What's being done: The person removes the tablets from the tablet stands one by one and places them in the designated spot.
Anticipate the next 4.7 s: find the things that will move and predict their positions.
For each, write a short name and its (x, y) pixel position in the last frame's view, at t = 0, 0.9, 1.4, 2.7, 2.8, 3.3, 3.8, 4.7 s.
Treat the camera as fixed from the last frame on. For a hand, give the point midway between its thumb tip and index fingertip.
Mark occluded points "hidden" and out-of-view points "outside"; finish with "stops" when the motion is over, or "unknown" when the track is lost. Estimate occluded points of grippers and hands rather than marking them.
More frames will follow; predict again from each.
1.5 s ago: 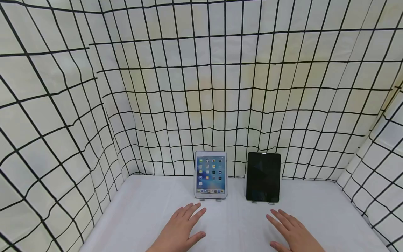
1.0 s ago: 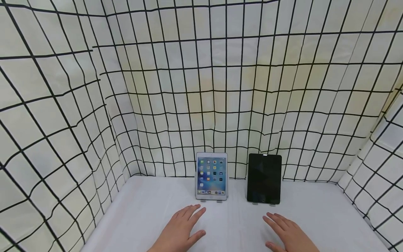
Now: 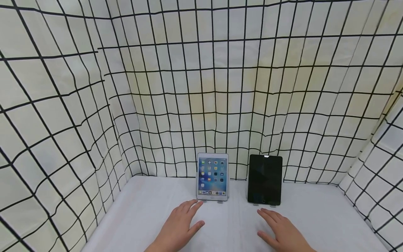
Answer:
left hand: (196, 210) (191, 196) (189, 192) (189, 173) stops
right hand: (248, 220) (238, 205) (233, 199) (223, 175) stops

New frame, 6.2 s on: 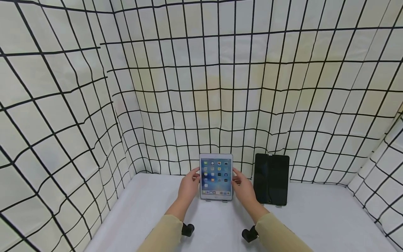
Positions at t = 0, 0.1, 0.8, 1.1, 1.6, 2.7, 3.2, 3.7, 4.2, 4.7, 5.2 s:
white tablet with lit screen: (216, 177) (216, 177) (217, 181) (217, 184) (217, 188) (219, 197) (218, 203) (216, 206) (213, 214) (212, 221) (211, 228)
left hand: (192, 171) (192, 171) (192, 173) (192, 175) (192, 179) (192, 188) (190, 193) (189, 196) (186, 202) (187, 210) (186, 217)
right hand: (224, 174) (225, 174) (226, 177) (226, 180) (227, 182) (230, 191) (229, 195) (227, 199) (225, 206) (223, 213) (221, 220)

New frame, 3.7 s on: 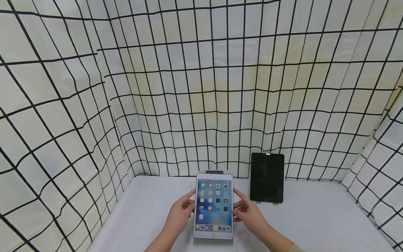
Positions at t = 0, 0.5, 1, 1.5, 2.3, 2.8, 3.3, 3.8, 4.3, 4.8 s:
white tablet with lit screen: (214, 205) (211, 213) (210, 220) (209, 227) stops
left hand: (187, 196) (185, 202) (185, 210) (184, 217) (186, 220) (186, 220) (186, 222) (187, 224) stops
right hand: (225, 198) (223, 204) (221, 212) (219, 218) (220, 224) stops

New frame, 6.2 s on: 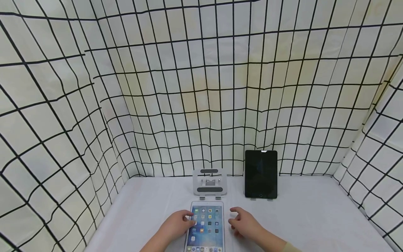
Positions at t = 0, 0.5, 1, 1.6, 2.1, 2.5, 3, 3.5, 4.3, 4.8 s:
left hand: (187, 217) (194, 214) (199, 210) (203, 204) (208, 201) (212, 199) (218, 186) (224, 182) (235, 178) (236, 172)
right hand: (222, 214) (229, 212) (240, 208) (254, 200) (265, 198) (268, 195) (271, 188) (274, 181) (273, 171) (272, 170)

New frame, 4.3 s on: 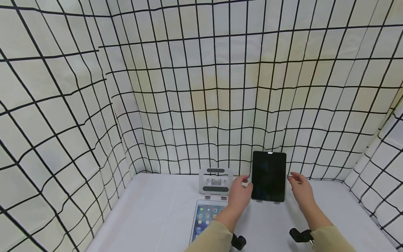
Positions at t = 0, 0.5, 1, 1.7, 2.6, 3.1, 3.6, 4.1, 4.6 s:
left hand: (242, 178) (243, 172) (247, 169) (246, 170) stops

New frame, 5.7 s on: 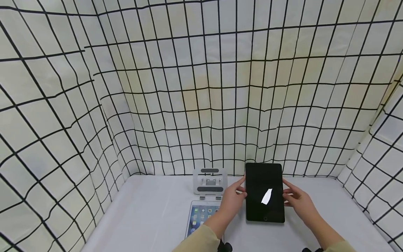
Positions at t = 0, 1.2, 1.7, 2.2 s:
black tablet: (264, 192) (271, 214) (271, 223) (271, 228)
left hand: (238, 184) (243, 205) (242, 214) (242, 221)
right hand: (274, 186) (281, 207) (280, 218) (280, 222)

